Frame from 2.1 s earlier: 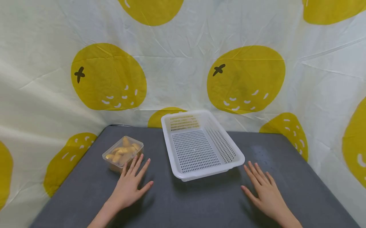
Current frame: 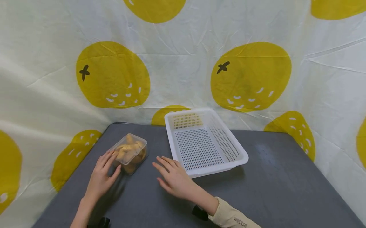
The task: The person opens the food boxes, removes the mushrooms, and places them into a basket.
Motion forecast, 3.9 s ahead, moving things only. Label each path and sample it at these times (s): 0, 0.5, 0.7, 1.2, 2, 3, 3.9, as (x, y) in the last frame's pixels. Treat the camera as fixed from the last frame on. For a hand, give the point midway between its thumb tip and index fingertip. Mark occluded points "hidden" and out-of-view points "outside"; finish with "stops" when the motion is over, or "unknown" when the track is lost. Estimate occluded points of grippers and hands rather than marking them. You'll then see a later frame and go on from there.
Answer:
right hand: (158, 172) (147, 163) (142, 160) (140, 154) (135, 152) stops

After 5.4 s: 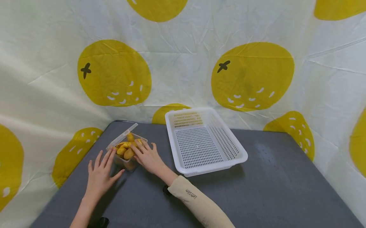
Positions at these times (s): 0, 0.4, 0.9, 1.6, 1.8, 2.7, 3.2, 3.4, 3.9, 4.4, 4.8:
yellow-brown mushroom: (129, 153) (129, 153) (129, 153) (129, 153) (129, 153) (129, 151) (128, 139) (129, 139) (155, 132) (188, 122) (198, 122)
right hand: (135, 151) (131, 154) (128, 156) (128, 154) (129, 154) (132, 149) (129, 139) (130, 140) (156, 133) (190, 122) (201, 122)

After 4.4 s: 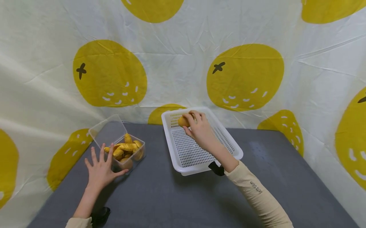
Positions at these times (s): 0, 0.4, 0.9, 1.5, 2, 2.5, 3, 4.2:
yellow-brown mushroom: (185, 121) (195, 121) (196, 129) (183, 146) stops
yellow-brown mushroom: (128, 147) (128, 147) (128, 147) (128, 147) (128, 147) (122, 149) (123, 148) (125, 132)
right hand: (187, 122) (197, 121) (197, 122) (169, 128) (131, 143) (126, 149) (125, 148) (127, 133)

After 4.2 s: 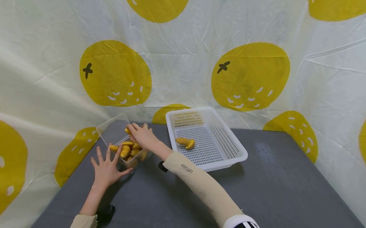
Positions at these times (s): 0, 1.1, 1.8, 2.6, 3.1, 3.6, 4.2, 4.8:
yellow-brown mushroom: (129, 130) (192, 118) (202, 131) stops
yellow-brown mushroom: (125, 151) (125, 151) (125, 151) (125, 149) (124, 144) (147, 124) (191, 119) (192, 131)
left hand: (129, 159) (127, 158) (123, 158) stops
right hand: (131, 131) (193, 121) (144, 138) (126, 156) (127, 150) (148, 130) (198, 119) (178, 124)

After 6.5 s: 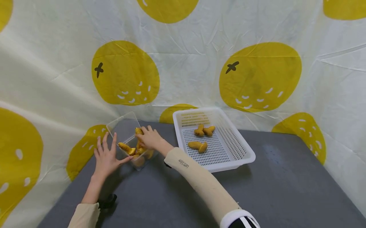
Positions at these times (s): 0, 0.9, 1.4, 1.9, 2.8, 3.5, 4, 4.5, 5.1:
yellow-brown mushroom: (140, 134) (193, 109) (217, 150) stops
yellow-brown mushroom: (128, 149) (128, 149) (128, 149) (128, 149) (133, 145) (188, 121) (216, 132) stops
right hand: (140, 140) (194, 115) (184, 116) (133, 142) (132, 142) (190, 117) (190, 119) (148, 137) (148, 140)

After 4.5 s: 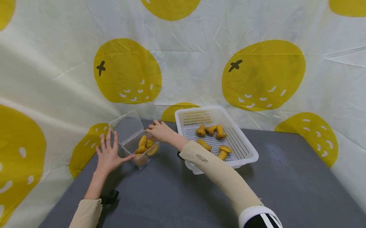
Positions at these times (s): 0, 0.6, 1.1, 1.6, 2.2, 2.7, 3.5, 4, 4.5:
yellow-brown mushroom: (152, 147) (151, 146) (160, 128) (203, 120) (210, 134) (216, 145) (216, 145) (216, 145) hidden
yellow-brown mushroom: (142, 145) (142, 145) (142, 145) (142, 145) (142, 145) (142, 145) (139, 152) (139, 143) (175, 125)
right hand: (150, 137) (151, 140) (166, 123) (209, 115) (185, 119) (143, 145) (143, 151) (139, 142) (179, 124)

